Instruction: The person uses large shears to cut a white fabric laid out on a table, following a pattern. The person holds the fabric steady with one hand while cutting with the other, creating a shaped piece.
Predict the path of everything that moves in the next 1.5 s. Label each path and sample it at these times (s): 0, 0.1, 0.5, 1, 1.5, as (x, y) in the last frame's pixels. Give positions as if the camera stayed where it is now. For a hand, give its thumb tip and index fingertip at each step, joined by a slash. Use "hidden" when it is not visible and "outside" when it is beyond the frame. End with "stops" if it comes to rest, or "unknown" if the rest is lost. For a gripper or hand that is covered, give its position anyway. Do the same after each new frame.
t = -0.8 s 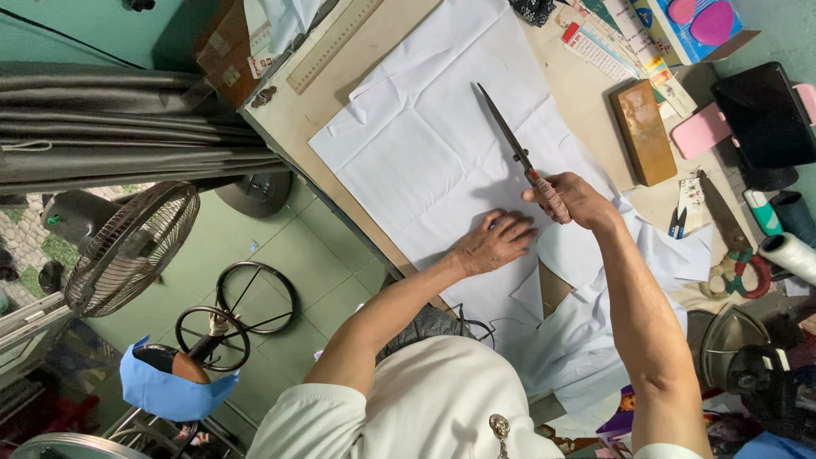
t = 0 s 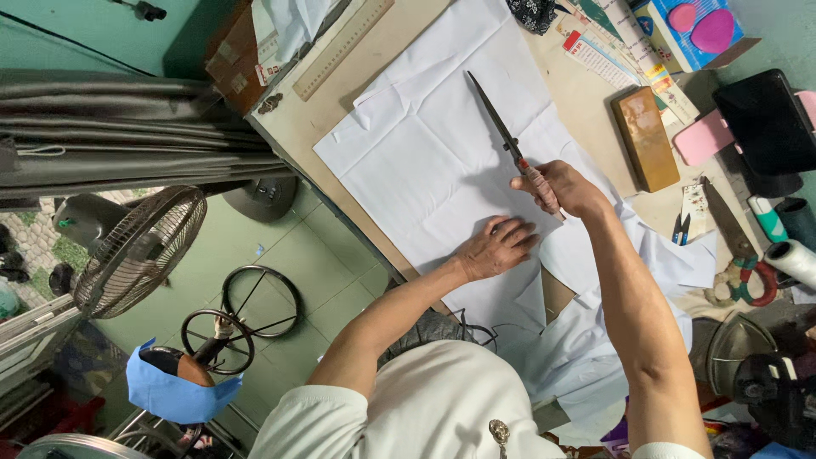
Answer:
large tailor's shears: (513, 145) (510, 141) (507, 135) (501, 126) (510, 143)
right hand: (520, 174)/(528, 192) (520, 167)/(526, 186) (513, 156)/(522, 179) (504, 154)/(517, 171) (517, 164)/(531, 198)

